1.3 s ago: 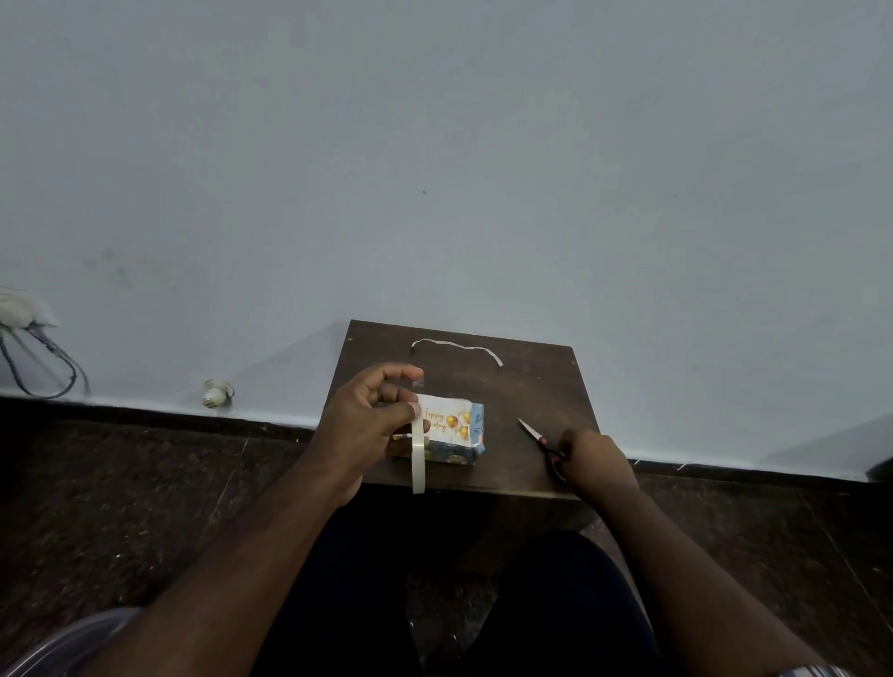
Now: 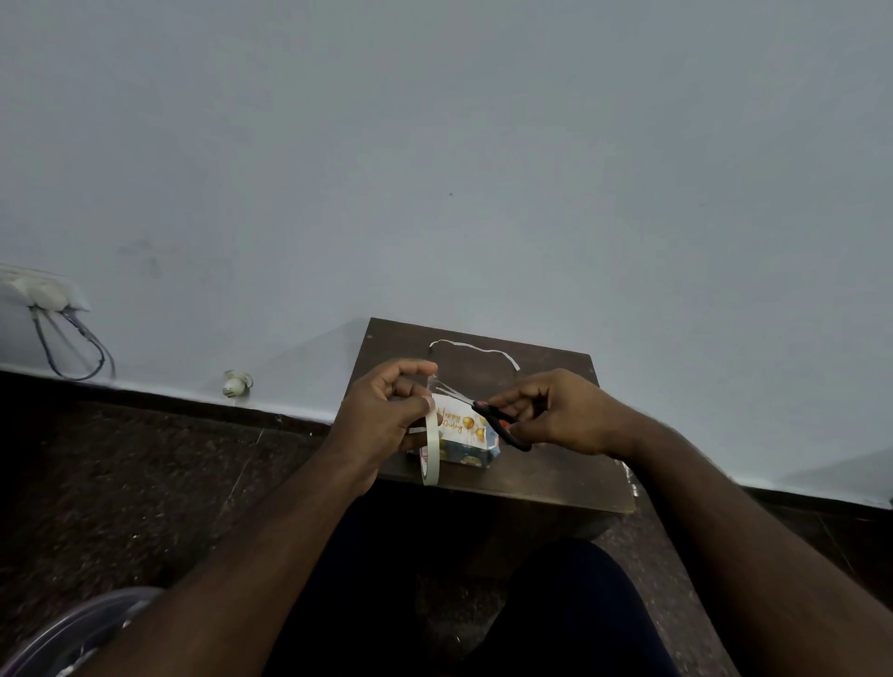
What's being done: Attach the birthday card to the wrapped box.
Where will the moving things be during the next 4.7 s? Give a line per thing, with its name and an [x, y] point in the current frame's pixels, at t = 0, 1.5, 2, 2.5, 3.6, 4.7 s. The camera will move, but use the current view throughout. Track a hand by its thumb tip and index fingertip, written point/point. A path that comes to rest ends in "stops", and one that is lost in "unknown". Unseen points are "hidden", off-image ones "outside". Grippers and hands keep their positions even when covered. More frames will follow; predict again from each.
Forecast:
red and black scissors: [480, 408] [475, 401] [474, 403] [476, 446] [553, 450] [565, 435]
roll of clear tape: [430, 447] [432, 451] [430, 451] [435, 464] [432, 467] [424, 459]
small piece of clear tape: hidden hidden [432, 376] [431, 389] [429, 390] [451, 375]
left hand: [432, 401]/[439, 369] [433, 406]/[441, 373] [432, 404]/[438, 366] [435, 421]/[439, 378] [432, 421]/[435, 377] [427, 415]/[426, 361]
right hand: [511, 431]/[489, 407] [509, 407]/[483, 388] [500, 422]/[481, 396] [503, 445]/[485, 428] [582, 448]/[577, 450] [455, 380]/[464, 369]

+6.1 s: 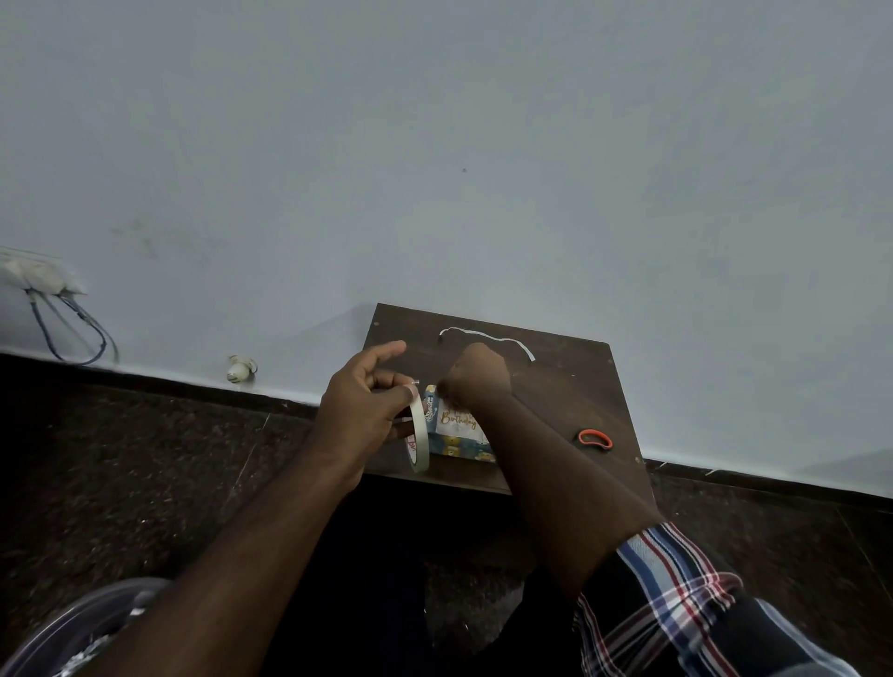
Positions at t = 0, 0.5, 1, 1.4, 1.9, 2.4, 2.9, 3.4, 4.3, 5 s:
red and black scissors: [587, 438] [587, 438] [587, 438] [587, 438] [587, 438] [587, 438] [587, 438] [587, 438] [576, 452] [498, 408]
roll of clear tape: [417, 433] [417, 434] [423, 433] [430, 437] [435, 426] [427, 428] [432, 439] [432, 440] [430, 451] [428, 449]
left hand: [413, 385]/[406, 341] [413, 385]/[408, 342] [416, 387]/[417, 347] [423, 388]/[424, 349] [428, 385]/[436, 380] [430, 383]/[438, 381] [431, 376]/[436, 370] [428, 388]/[433, 356] stops
right hand: [445, 388]/[453, 388] [439, 389]/[467, 382] [437, 373]/[432, 375] [434, 385]/[432, 391] [441, 379]/[438, 384] [419, 440]/[425, 375] [420, 429]/[415, 393] [453, 402]/[450, 374] [571, 451]/[587, 451] [526, 422]/[502, 401]

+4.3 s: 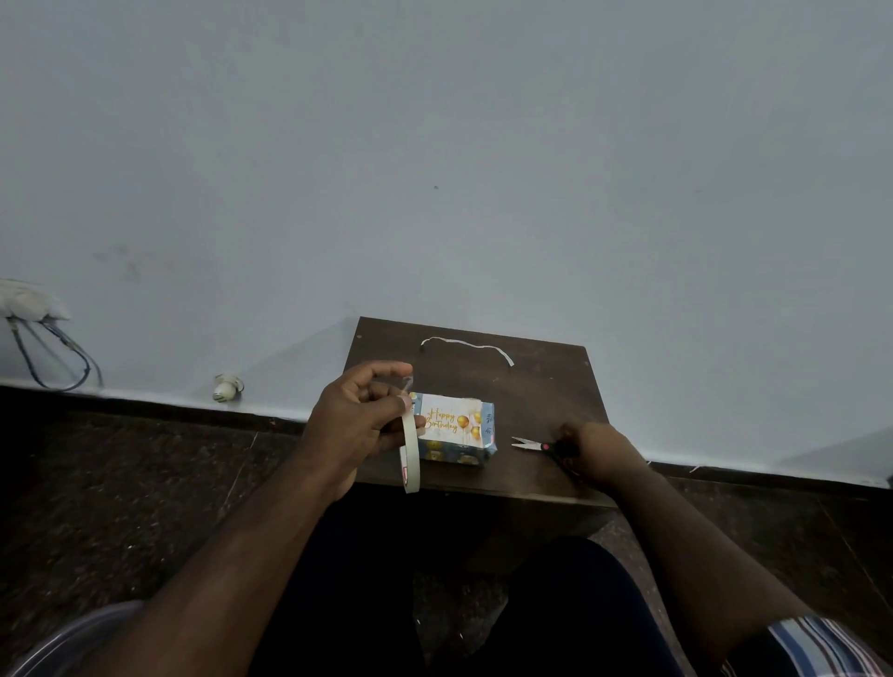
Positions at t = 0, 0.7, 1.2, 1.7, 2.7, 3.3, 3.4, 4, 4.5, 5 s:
red and black scissors: [550, 448] [460, 399] [454, 398] [452, 403] [541, 449] stops
roll of clear tape: [409, 452] [406, 450] [407, 449] [405, 450] [413, 440] [414, 439] [413, 426] [410, 399] [469, 370] [467, 374]
small piece of clear tape: hidden hidden hidden [407, 374] [397, 363] [405, 359] [402, 359] [387, 376] [419, 365] [420, 379]
left hand: [407, 400]/[411, 371] [407, 397]/[412, 367] [407, 399]/[412, 367] [406, 401]/[408, 361] [415, 396]/[398, 349] [425, 404]/[407, 346] [436, 404]/[404, 346] [409, 397]/[389, 364] [437, 390]/[420, 357] [417, 413]/[422, 370]
right hand: [549, 449]/[565, 449] [498, 420]/[475, 401] [484, 407]/[466, 392] [481, 420]/[457, 396] [498, 406]/[496, 401] [440, 392]/[426, 372] [439, 395]/[428, 374] [419, 406]/[427, 396] [471, 405]/[468, 386] [478, 381]/[468, 375]

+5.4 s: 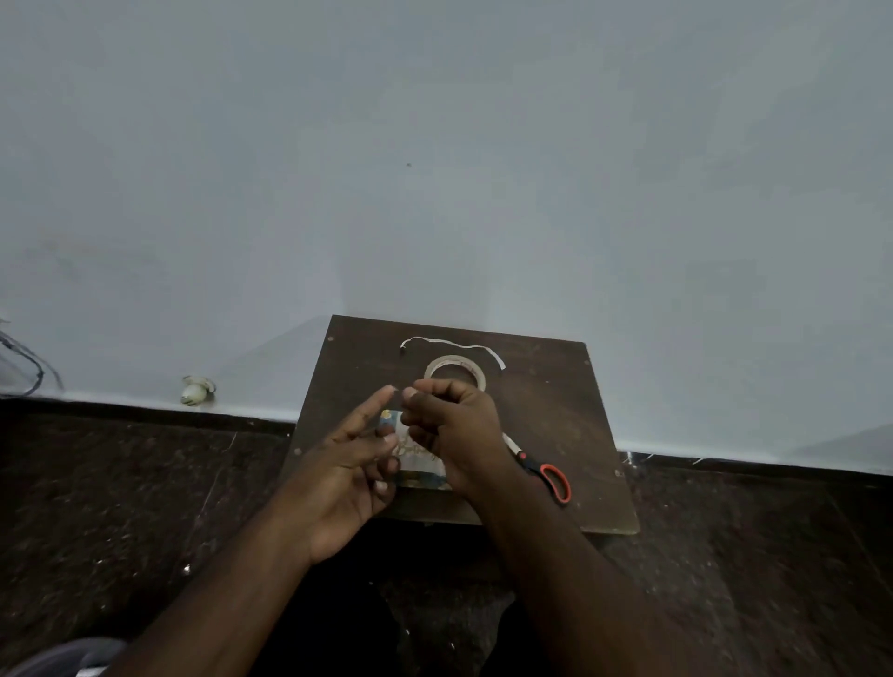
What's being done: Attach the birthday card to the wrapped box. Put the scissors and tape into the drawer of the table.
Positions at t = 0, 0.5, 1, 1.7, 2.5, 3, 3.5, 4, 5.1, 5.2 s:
red and black scissors: [530, 463] [530, 463] [530, 463] [530, 463] [524, 444] [520, 433] [459, 372] [471, 351] [584, 577] [588, 577]
roll of clear tape: [455, 378] [455, 378] [455, 378] [455, 378] [455, 378] [455, 378] [453, 379] [468, 359] [588, 576] [593, 575]
small piece of clear tape: [398, 399] [406, 400] [404, 445] [389, 451] hidden hidden hidden hidden hidden hidden
left hand: [402, 443]/[402, 390] [389, 437]/[399, 390] [392, 471]/[389, 422] [384, 451]/[380, 433] [375, 449]/[380, 439] [378, 401]/[385, 394] [419, 383]/[421, 374] [431, 366]/[440, 365] [475, 598]/[491, 534] [473, 595]/[491, 533]
right hand: [407, 397]/[412, 393] [420, 405]/[430, 392] [414, 447]/[419, 438] [406, 451]/[409, 459] [485, 441]/[485, 429] [511, 458]/[536, 460] [449, 390]/[472, 381] [469, 367]/[493, 356] [609, 604]/[610, 571] [614, 604]/[617, 567]

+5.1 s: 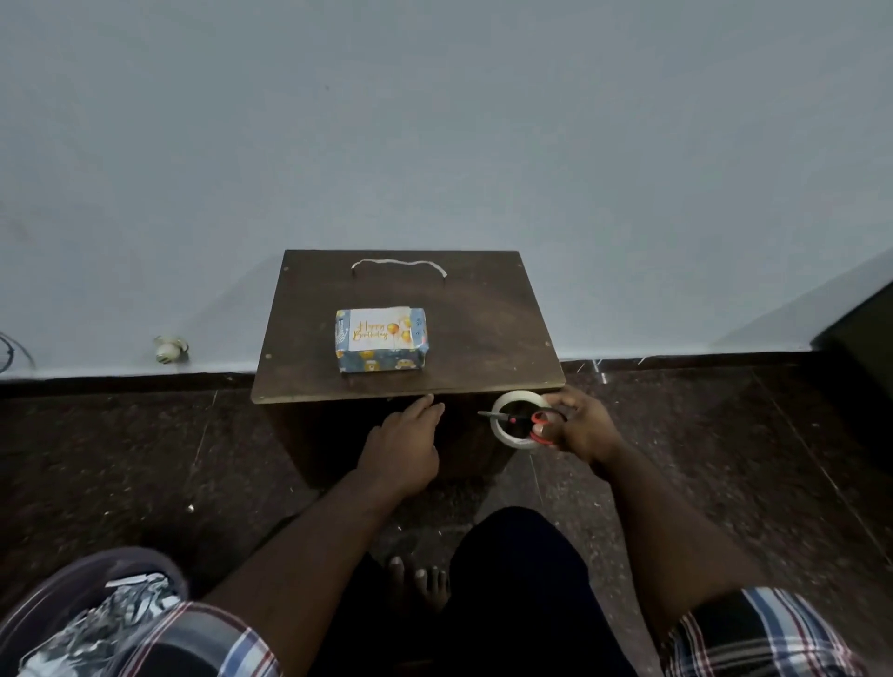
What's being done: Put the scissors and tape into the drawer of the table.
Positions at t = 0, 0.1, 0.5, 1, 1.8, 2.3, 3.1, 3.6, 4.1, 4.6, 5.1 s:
red and black scissors: [518, 419] [521, 419] [574, 477] [518, 453] [477, 426] [470, 415] [469, 414] [469, 414] hidden hidden hidden
roll of clear tape: [522, 419] [526, 419] [571, 483] [515, 463] [469, 430] [466, 423] [468, 420] [468, 420] hidden hidden hidden
brown wooden cabinet door: [405, 433] [398, 434] [399, 450] [404, 485] [406, 488] [405, 487] [406, 483] [405, 457] [425, 426] [413, 427] [389, 433]
left hand: [430, 445]/[440, 399] [429, 444]/[440, 400] [429, 434]/[437, 422] [419, 422]/[415, 406] [427, 420]/[427, 404] [426, 421]/[425, 413] [430, 429]/[431, 417] [413, 467]/[418, 469] [421, 436]/[430, 405] [428, 433]/[437, 406] [349, 277]/[352, 266]
right hand: [539, 436]/[538, 412] [543, 436]/[544, 409] [593, 489]/[578, 462] [529, 472]/[532, 468] [487, 428]/[481, 422] [495, 426]/[486, 419] [496, 450]/[494, 453] [481, 478]/[481, 468] [492, 441]/[491, 437] [482, 435]/[477, 417] [454, 282]/[447, 281]

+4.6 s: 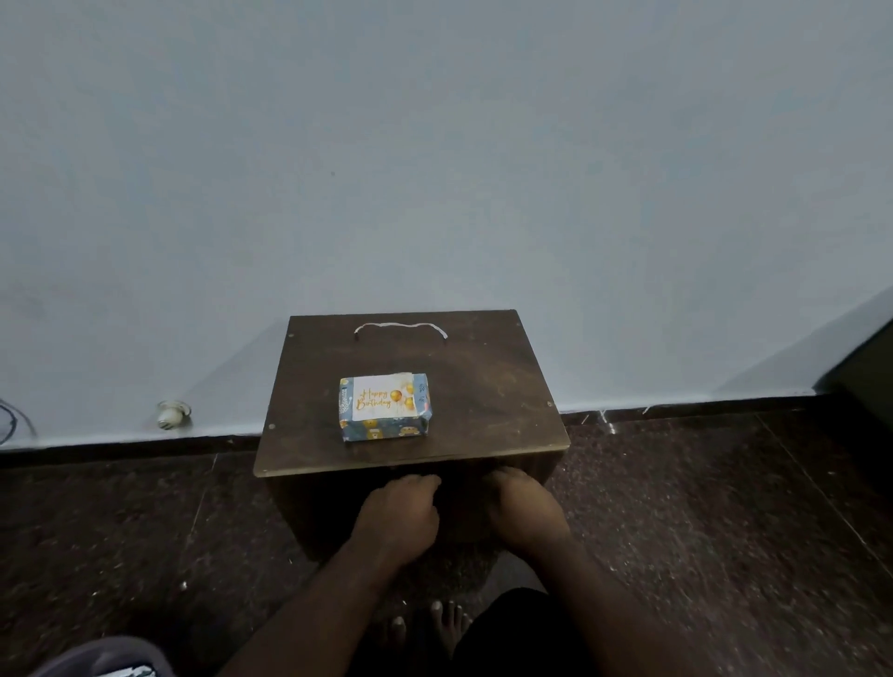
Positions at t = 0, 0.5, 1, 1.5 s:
brown wooden cabinet door: [416, 489] [392, 495] stops
left hand: [432, 500]/[440, 470] [351, 342]/[354, 330] [372, 324]/[378, 331] [263, 362]/[265, 340]
right hand: [487, 499]/[481, 479] [453, 342]/[447, 341] [393, 323]/[395, 330] [269, 352]/[274, 339]

